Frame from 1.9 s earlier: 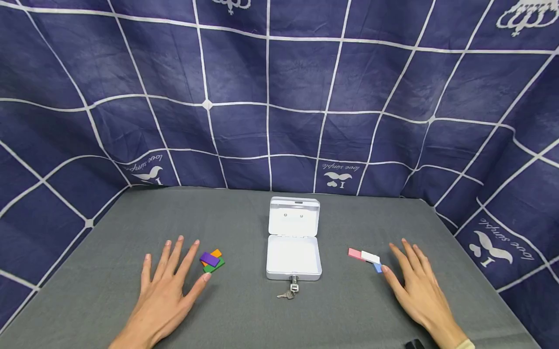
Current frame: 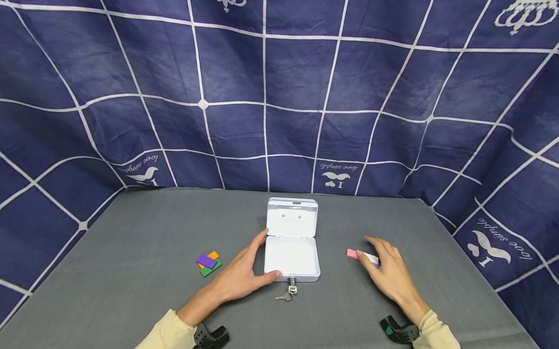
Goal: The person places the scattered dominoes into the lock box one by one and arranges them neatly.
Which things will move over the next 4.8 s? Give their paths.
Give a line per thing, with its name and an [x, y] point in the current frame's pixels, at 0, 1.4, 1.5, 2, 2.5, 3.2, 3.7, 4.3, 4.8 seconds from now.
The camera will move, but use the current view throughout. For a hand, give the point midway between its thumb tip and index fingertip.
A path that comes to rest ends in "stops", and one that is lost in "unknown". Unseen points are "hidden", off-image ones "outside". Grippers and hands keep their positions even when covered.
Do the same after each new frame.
white domino: [371, 258] [368, 257] [368, 257] [369, 256] [369, 256] [364, 255] stops
right hand: [362, 249] [360, 259] stops

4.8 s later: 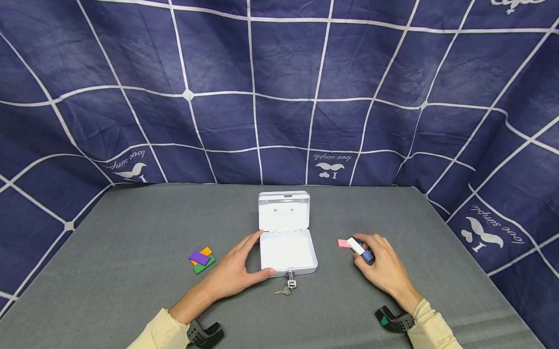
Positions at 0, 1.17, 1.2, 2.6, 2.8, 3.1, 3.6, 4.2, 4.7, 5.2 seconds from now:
blue domino: [367, 255] [364, 253] [364, 253] [363, 253] [362, 254] [363, 253] [361, 254] [359, 248] stops

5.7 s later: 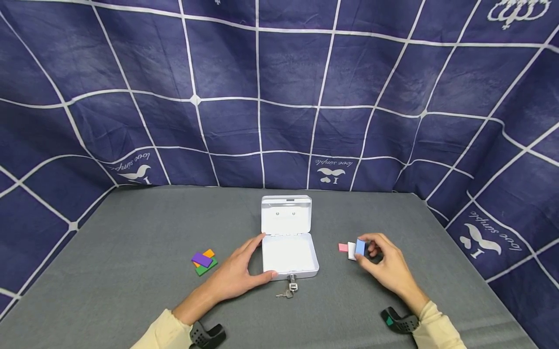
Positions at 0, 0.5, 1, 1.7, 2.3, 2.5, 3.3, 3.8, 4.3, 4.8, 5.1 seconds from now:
blue domino: [360, 247] [358, 244] [352, 240] [348, 237] [343, 235] [342, 234] [336, 232] [331, 230] [323, 231] [312, 231] [305, 232]
right hand: [358, 251] [355, 248] [350, 243] [345, 242] [341, 239] [340, 238] [334, 235] [328, 233] [319, 234] [307, 235] [300, 235]

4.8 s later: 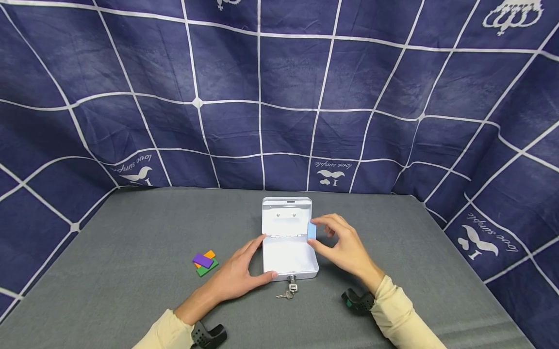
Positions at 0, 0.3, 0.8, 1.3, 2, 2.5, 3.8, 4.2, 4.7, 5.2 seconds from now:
blue domino: [312, 232] [305, 233] [294, 235] [287, 239] [277, 245] [272, 249] [268, 257] stops
right hand: [307, 235] [300, 236] [289, 239] [281, 244] [271, 249] [267, 254] [262, 261] stops

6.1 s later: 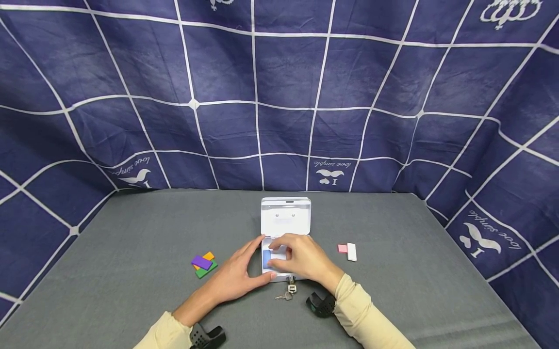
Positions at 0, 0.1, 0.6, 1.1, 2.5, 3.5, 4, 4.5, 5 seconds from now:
right hand: [266, 260] [267, 260] [274, 255] [283, 249] [312, 239] [328, 237] [335, 239] [341, 244] [344, 246]

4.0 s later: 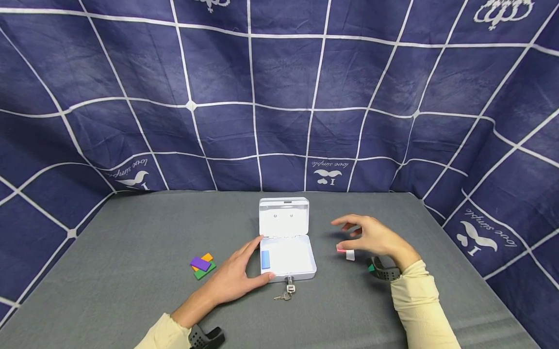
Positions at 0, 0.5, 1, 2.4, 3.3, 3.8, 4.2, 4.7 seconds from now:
white domino: [350, 254] [350, 254] [350, 254] [350, 249] [350, 249] [346, 247] [343, 243] [342, 240]
right hand: [333, 238] [339, 243] [342, 246] [347, 257] [349, 258] [345, 256] [341, 253] [338, 249]

